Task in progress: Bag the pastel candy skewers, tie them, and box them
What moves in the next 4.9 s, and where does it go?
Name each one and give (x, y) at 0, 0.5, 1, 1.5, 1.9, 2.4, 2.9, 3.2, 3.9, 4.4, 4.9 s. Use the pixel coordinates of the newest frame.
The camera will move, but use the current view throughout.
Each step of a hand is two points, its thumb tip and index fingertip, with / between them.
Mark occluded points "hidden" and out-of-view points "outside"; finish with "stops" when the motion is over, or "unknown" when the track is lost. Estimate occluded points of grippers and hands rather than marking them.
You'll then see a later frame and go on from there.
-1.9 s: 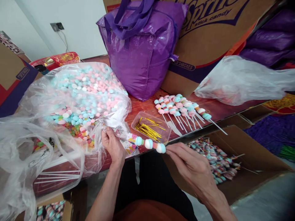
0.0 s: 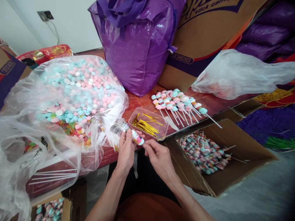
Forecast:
blue and white candy skewer: (135, 136) (130, 134) (128, 131) (119, 129) (110, 127) (120, 126) (126, 123) (133, 122) (139, 126) (143, 127) (134, 123)
clear printed candy wrapper: (130, 132) (128, 132) (127, 130) (119, 128) (110, 127) (120, 125) (126, 122) (133, 121) (139, 126) (143, 126) (134, 123)
gold twist tie: hidden hidden hidden hidden hidden hidden (132, 134) (131, 135) (135, 141) (138, 141) (134, 136)
left hand: (130, 128)/(134, 131) (130, 128)/(133, 131) (133, 132)/(135, 133) (129, 136)/(134, 137) (117, 140)/(119, 140) (124, 136)/(120, 138) (127, 133)/(123, 134) (134, 136)/(130, 136) (135, 140)/(132, 142) (139, 140)/(140, 138) (135, 136)/(133, 138)
right hand: (144, 144)/(145, 152) (142, 147)/(144, 157) (140, 152)/(141, 161) (130, 147)/(130, 151) (129, 140)/(130, 151) (141, 119)/(139, 120) (137, 126)/(138, 123) (137, 135)/(136, 137) (139, 138)/(140, 144) (142, 140)/(142, 145) (139, 140)/(134, 138)

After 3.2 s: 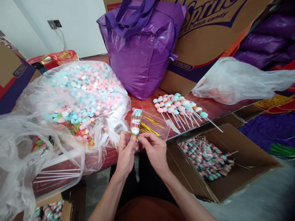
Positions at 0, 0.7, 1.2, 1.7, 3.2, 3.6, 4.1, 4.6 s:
blue and white candy skewer: (136, 124) (142, 127) (145, 129) (137, 125) (157, 136) hidden hidden hidden
clear printed candy wrapper: (136, 123) (142, 127) (146, 128) (137, 125) (157, 136) hidden hidden hidden
gold twist tie: (135, 136) (139, 142) (141, 142) (138, 137) (166, 150) hidden hidden hidden
clear printed candy wrapper: (119, 130) (119, 130) (119, 130) (119, 130) (119, 130) (124, 131) (141, 139) (148, 137)
left hand: (137, 137)/(133, 137) (138, 140)/(136, 143) (142, 141)/(143, 139) (139, 137)/(136, 139) (142, 143)/(140, 140) (123, 133)/(121, 136) (130, 138)/(126, 142) (135, 134)/(134, 137)
right hand: (140, 137)/(139, 138) (142, 139)/(143, 145) (145, 141)/(145, 146) (142, 141)/(137, 139) (168, 157)/(165, 156) (211, 157)/(206, 156) (140, 141)/(140, 142) (147, 137)/(152, 148)

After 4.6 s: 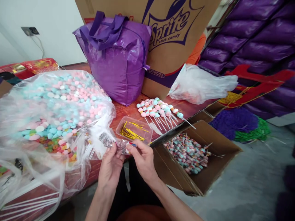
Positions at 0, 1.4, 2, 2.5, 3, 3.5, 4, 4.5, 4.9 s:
clear printed candy wrapper: (123, 146) (111, 136) (108, 139) (105, 143) (105, 142) (104, 143) stops
pink and blue candy skewer: hidden (135, 114) (137, 143) (136, 146) (134, 148) (134, 150) (132, 152) (134, 151) (130, 155)
left hand: (118, 143)/(117, 145) (98, 133)/(99, 138) (96, 135)/(99, 141) (95, 137)/(99, 143) (95, 136)/(99, 143) (93, 138)/(99, 146) (93, 139)/(98, 144) (95, 139)/(100, 145) (91, 140)/(96, 145)
right hand: (129, 144)/(134, 155) (145, 120)/(143, 121) (152, 150)/(149, 151) (152, 152)/(148, 153) (151, 156)/(147, 156) (153, 158)/(147, 158) (148, 161)/(144, 163) (146, 157)/(144, 161) (145, 160)/(143, 164)

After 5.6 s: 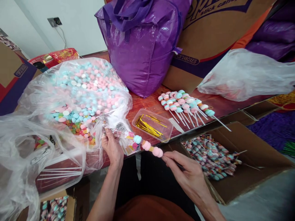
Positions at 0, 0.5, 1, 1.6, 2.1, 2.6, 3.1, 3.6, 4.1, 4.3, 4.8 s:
clear printed candy wrapper: (119, 133) (121, 135) (123, 134) (125, 135) (124, 135) (123, 135) (125, 135) (129, 135) (133, 135) (136, 133) (133, 130)
pink and blue candy skewer: (148, 146) (148, 148) (149, 146) (147, 147) (145, 147) (143, 146) (145, 146) (143, 144) (139, 141) (139, 136) (134, 132)
left hand: (108, 127)/(112, 131) (112, 126)/(116, 132) (114, 127)/(118, 135) (115, 127)/(119, 132) (117, 126)/(119, 129) (120, 128)/(120, 130) (118, 128)/(118, 130) (126, 129)/(128, 130) (133, 130)/(135, 133) (140, 135)/(144, 138) (140, 135)/(144, 137)
right hand: (165, 157)/(163, 160) (167, 156)/(162, 157) (168, 156)/(160, 155) (164, 156)/(159, 158) (162, 158)/(157, 158) (160, 158)/(154, 157) (161, 157)/(158, 159) (158, 155)/(155, 158) (151, 153)/(150, 158) (147, 149)/(146, 155) (147, 154)/(146, 163)

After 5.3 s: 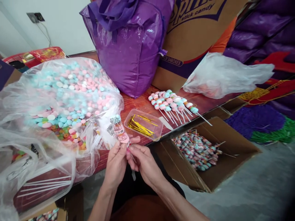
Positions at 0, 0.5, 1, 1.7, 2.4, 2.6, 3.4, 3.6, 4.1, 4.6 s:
clear printed candy wrapper: (120, 130) (119, 128) (115, 125) (117, 123) (129, 124) (133, 124) (139, 129) (140, 130) (130, 126) (122, 127)
pink and blue candy skewer: (121, 131) (119, 130) (115, 127) (117, 125) (129, 126) (133, 126) (139, 130) (140, 130) (130, 127) (122, 127)
gold twist tie: hidden hidden hidden (136, 122) (126, 136) (127, 138) (134, 143) (135, 144) (129, 140) (127, 144)
left hand: (127, 143)/(130, 141) (118, 137)/(122, 142) (120, 136)/(118, 140) (120, 135)/(120, 139) (128, 138)/(124, 138) (131, 139)/(128, 140) (133, 140)/(134, 141) (136, 143)/(137, 142) (131, 141)/(130, 141) (119, 139)/(130, 138)
right hand: (129, 146)/(129, 160) (136, 122)/(134, 123) (139, 120)/(137, 121) (140, 121)/(137, 126) (130, 139)/(131, 142) (131, 139)/(134, 142) (136, 140)/(136, 143) (137, 141)/(137, 144) (136, 144)/(127, 142) (131, 140)/(130, 147)

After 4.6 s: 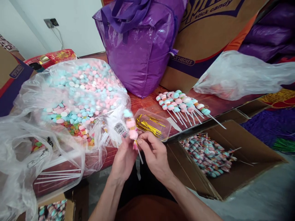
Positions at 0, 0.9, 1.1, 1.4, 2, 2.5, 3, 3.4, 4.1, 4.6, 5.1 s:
clear printed candy wrapper: (131, 125) (136, 129) (144, 131) (218, 132) hidden hidden hidden hidden hidden hidden hidden
pink and blue candy skewer: (131, 125) (136, 130) (145, 132) (217, 133) hidden hidden hidden hidden hidden hidden hidden
gold twist tie: (136, 142) (143, 146) hidden hidden hidden hidden hidden hidden hidden hidden hidden
clear printed candy wrapper: (120, 130) (120, 130) (120, 130) (124, 131) (130, 141) (147, 141) (144, 140) (144, 131) (130, 128) (126, 130) (135, 135)
pink, orange and blue candy skewer: hidden hidden hidden hidden hidden hidden hidden hidden (164, 106) (156, 130) (144, 120)
left hand: (128, 137)/(138, 136) (144, 141)/(147, 146) (155, 145)/(156, 152) (132, 137)/(132, 133) (129, 137)/(126, 141) (141, 146)/(144, 157) (134, 134)/(132, 138) (130, 127)/(126, 132) (120, 123)/(120, 128) (118, 125)/(118, 129) (126, 129)/(125, 129)
right hand: (139, 139)/(138, 145) (146, 152)/(141, 162) (154, 156)/(149, 167) (200, 154)/(194, 153) (141, 147)/(140, 143) (148, 137)/(152, 146) (154, 135)/(156, 149) (158, 127)/(162, 141) (176, 112)/(172, 113) (170, 142)/(166, 143) (145, 137)/(145, 137)

